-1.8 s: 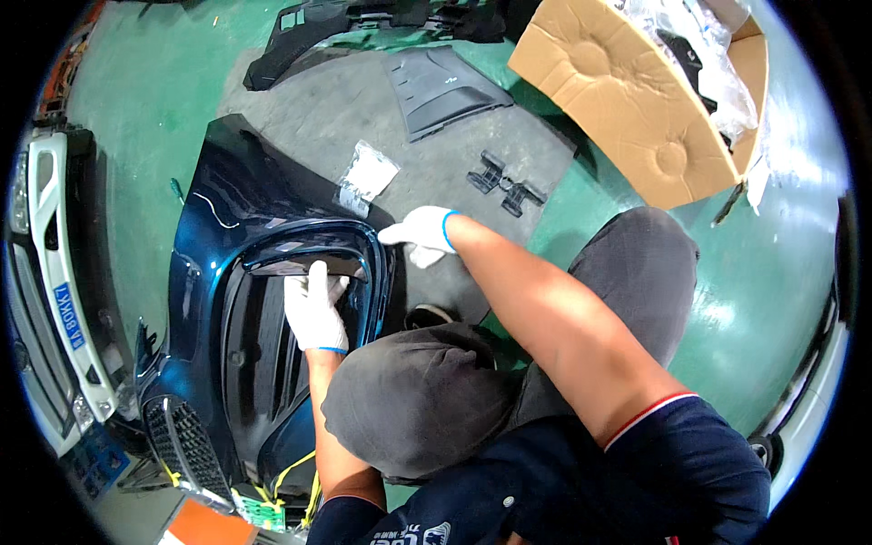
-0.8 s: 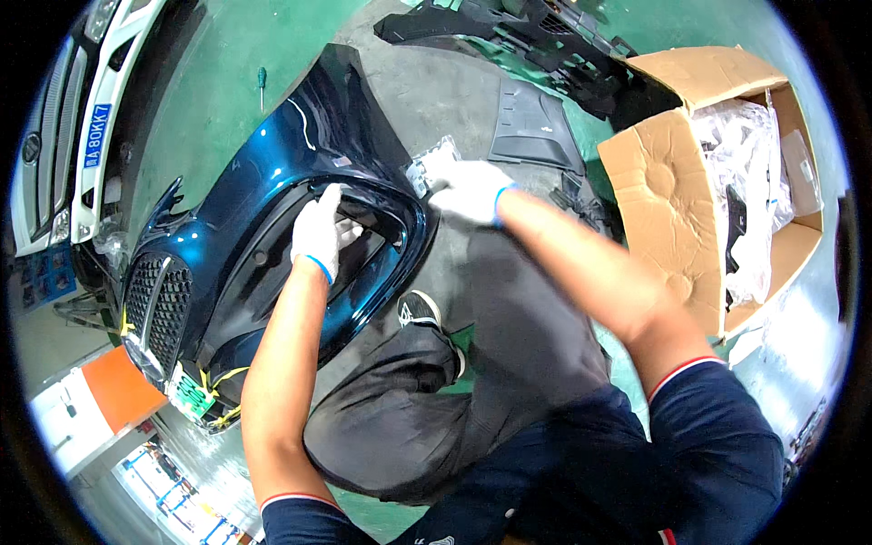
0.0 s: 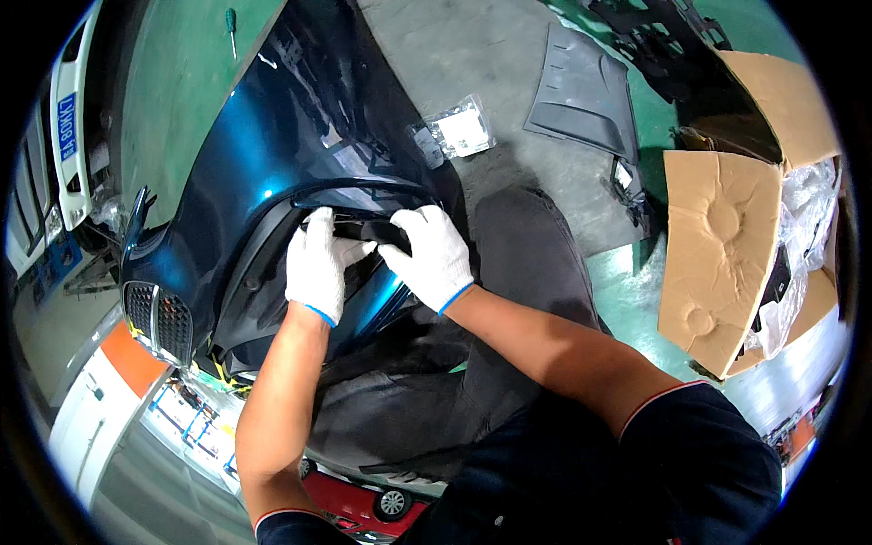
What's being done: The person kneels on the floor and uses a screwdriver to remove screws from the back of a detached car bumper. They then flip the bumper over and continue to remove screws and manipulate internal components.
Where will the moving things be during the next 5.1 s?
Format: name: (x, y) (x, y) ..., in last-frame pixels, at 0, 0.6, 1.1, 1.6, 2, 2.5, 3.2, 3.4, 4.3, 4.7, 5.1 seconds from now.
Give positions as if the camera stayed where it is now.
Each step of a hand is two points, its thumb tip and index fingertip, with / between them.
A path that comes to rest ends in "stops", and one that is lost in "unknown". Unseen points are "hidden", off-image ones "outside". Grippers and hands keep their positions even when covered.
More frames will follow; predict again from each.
glossy black trim strip: (362, 228) (360, 226) (361, 224) (355, 222) (346, 220) (350, 220) (351, 214) (356, 216) (356, 208) (359, 205) (363, 196)
left hand: (325, 209)/(345, 220) (331, 218)/(339, 215) (312, 218)/(328, 200) (319, 216)/(331, 202) (308, 214)/(332, 200) (302, 212)/(334, 191) (305, 207)/(344, 179) (302, 206)/(339, 176) (297, 203)/(334, 172) (300, 200)/(339, 166) (308, 197)/(346, 167)
right hand: (388, 248)/(398, 220) (388, 247)/(400, 219) (394, 247)/(404, 218) (383, 240)/(380, 212) (378, 235)/(372, 207) (379, 238)/(380, 210) (378, 235)/(385, 205) (393, 239)/(400, 209) (380, 217)/(420, 193) (377, 211)/(425, 183) (382, 204)/(424, 184)

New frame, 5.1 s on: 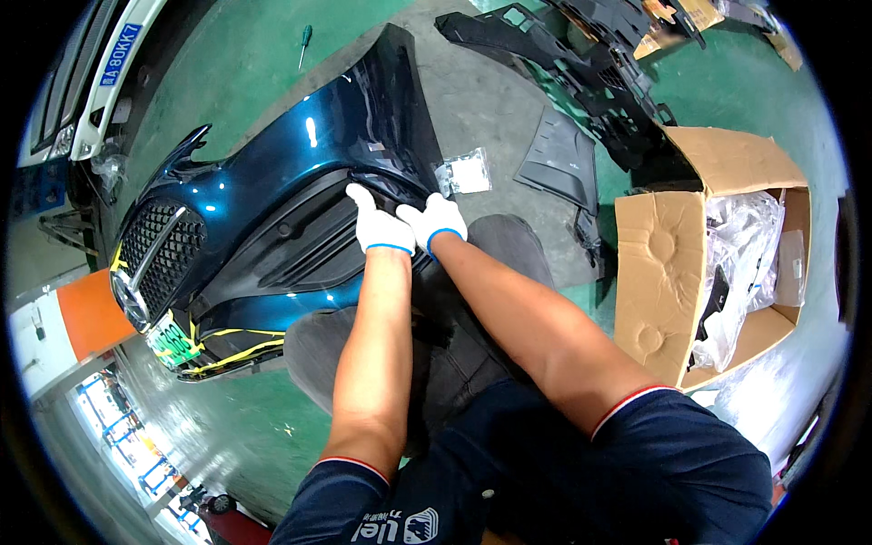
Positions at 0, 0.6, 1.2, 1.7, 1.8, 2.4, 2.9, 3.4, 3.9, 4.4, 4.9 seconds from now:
glossy black trim strip: (388, 198) (395, 194) (374, 187) (380, 185) (377, 180) (376, 179) (371, 175) (371, 177) (401, 196) stops
left hand: (349, 182)/(377, 176) (350, 183)/(381, 179) (350, 184)/(368, 180) (353, 181)/(368, 183) (358, 178)/(372, 181) (352, 182)/(375, 180) (355, 175)/(371, 173) (360, 175)/(375, 171) (285, 184)/(301, 183) (229, 378)/(231, 369) (278, 303)/(286, 285)
right hand: (399, 210)/(432, 206) (399, 210)/(432, 205) (370, 191)/(411, 189) (372, 191)/(404, 189) (377, 191)/(407, 190) (370, 190)/(402, 186) (363, 187)/(394, 182) (371, 187)/(399, 179) (395, 145)/(421, 143) (240, 133)/(264, 105) (385, 189)/(403, 163)

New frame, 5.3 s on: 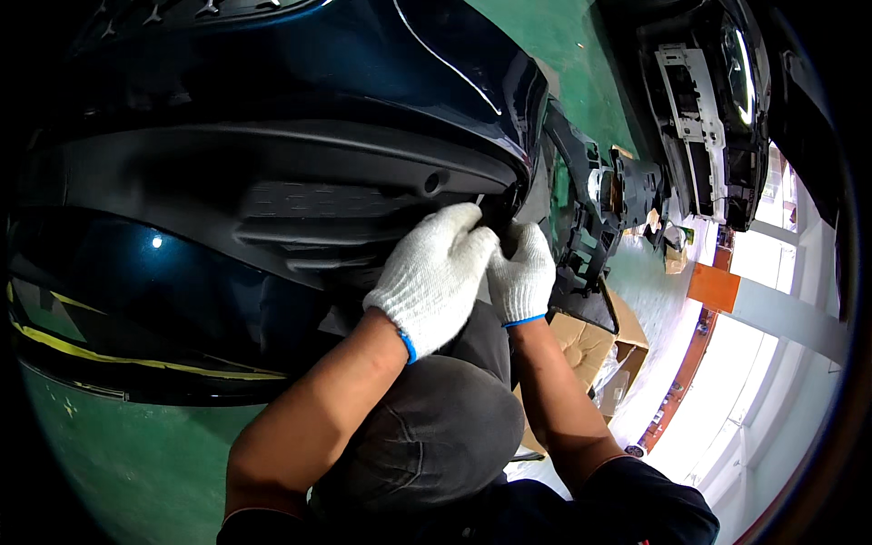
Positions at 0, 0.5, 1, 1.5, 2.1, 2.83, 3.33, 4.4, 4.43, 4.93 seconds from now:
glossy black trim strip: (496, 222) (476, 228) (464, 226) (457, 222) (459, 217) (467, 215) (452, 239) (434, 191) (435, 189) (435, 183)
left hand: (486, 238)/(478, 220) (499, 208)/(490, 212) (490, 198)/(472, 218) (473, 188)/(469, 213) (473, 175)/(465, 215) (491, 182)/(482, 211) (505, 181)/(487, 188) (432, 160)/(443, 175) stops
right hand: (488, 239)/(507, 231) (474, 244)/(498, 226) (478, 247)/(491, 227) (471, 243)/(473, 233) (477, 241)/(473, 236) (483, 241)/(487, 232) (440, 282)/(452, 269) (461, 200)/(462, 213) (461, 200)/(463, 211) (463, 192)/(461, 209)

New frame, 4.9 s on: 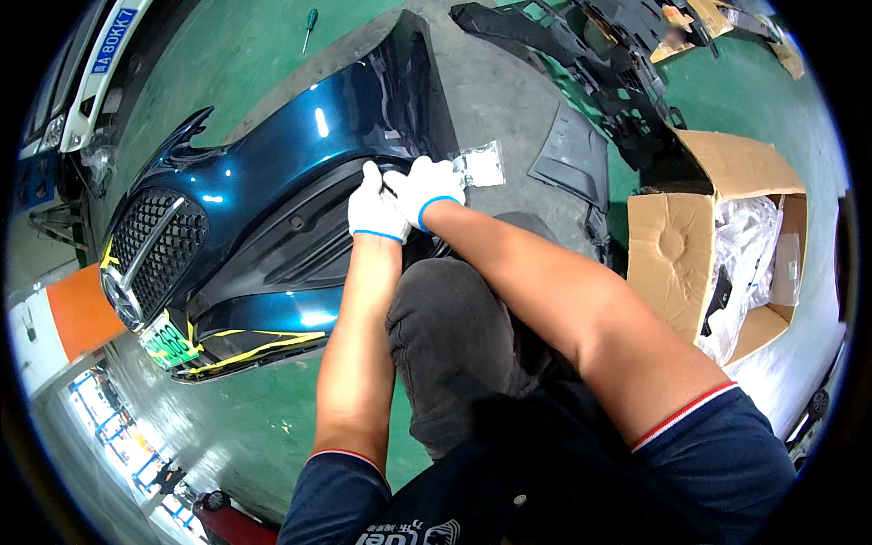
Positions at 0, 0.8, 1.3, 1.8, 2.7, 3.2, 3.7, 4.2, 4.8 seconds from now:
glossy black trim strip: (394, 172) (394, 183) (391, 180) (387, 180) (387, 172) (390, 164) (406, 172) (400, 193) (418, 188)
left hand: (371, 164)/(390, 162) (357, 168)/(381, 164) (360, 170)/(386, 169) (351, 172)/(370, 168) (356, 170)/(385, 172) (367, 159)/(389, 161) (372, 160)/(393, 153) (360, 164)/(376, 159) (386, 151)/(403, 150)
right hand: (388, 174)/(424, 174) (396, 190)/(429, 179) (390, 190)/(421, 181) (387, 186)/(425, 177) (383, 179)/(420, 188) (387, 173)/(414, 183) (404, 181)/(434, 175) (418, 202)/(449, 195) (432, 193)/(460, 192)

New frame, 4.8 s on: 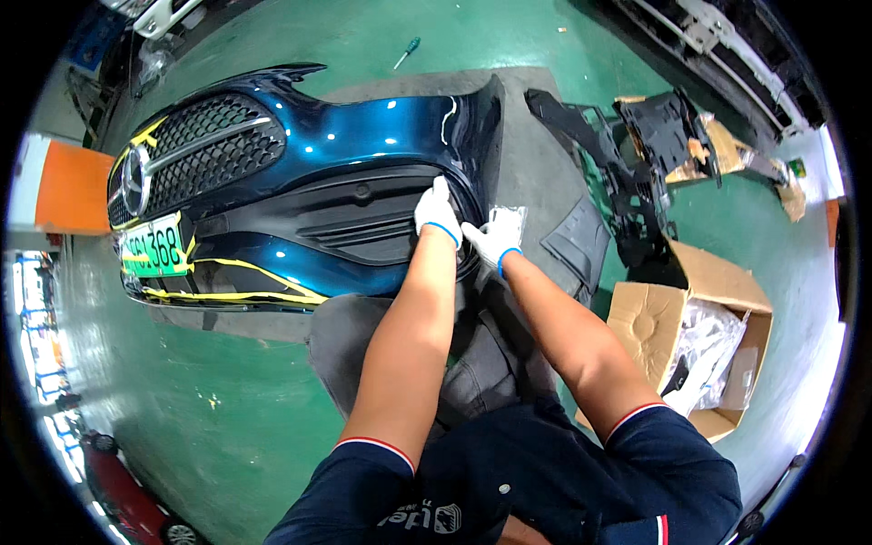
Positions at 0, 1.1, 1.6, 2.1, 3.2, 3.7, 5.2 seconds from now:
dark blue car front bumper: (272, 191) (272, 191) (272, 191) (272, 191) (236, 225) (151, 219) (180, 130)
left hand: (450, 171)/(460, 178) (251, 410)/(256, 405) (252, 477)/(261, 476) (167, 303)/(186, 307) (161, 290)/(184, 281) unknown
right hand: (472, 221)/(490, 232) (517, 249)/(539, 252) (410, 170)/(438, 182) (234, 66)/(248, 58) (179, 90)/(212, 92) (89, 155)/(119, 137) (101, 148)/(117, 130)

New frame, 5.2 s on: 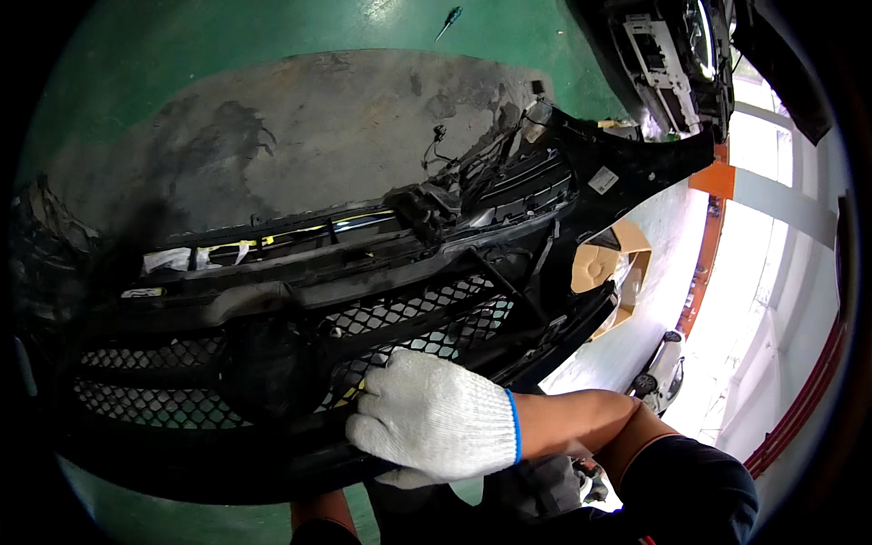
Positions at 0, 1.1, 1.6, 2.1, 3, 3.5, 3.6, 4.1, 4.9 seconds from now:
dark blue car front bumper: (327, 300) (286, 321) (287, 329) (277, 311) (294, 316) (322, 342) (306, 345) stops
right hand: (395, 473)/(377, 429) (440, 438)/(429, 421) (448, 421)/(441, 404) (439, 413)/(434, 400) (414, 404)/(409, 397) (454, 411)/(448, 396) (500, 395)/(496, 381) (614, 425)/(614, 421) (482, 458)/(479, 450)

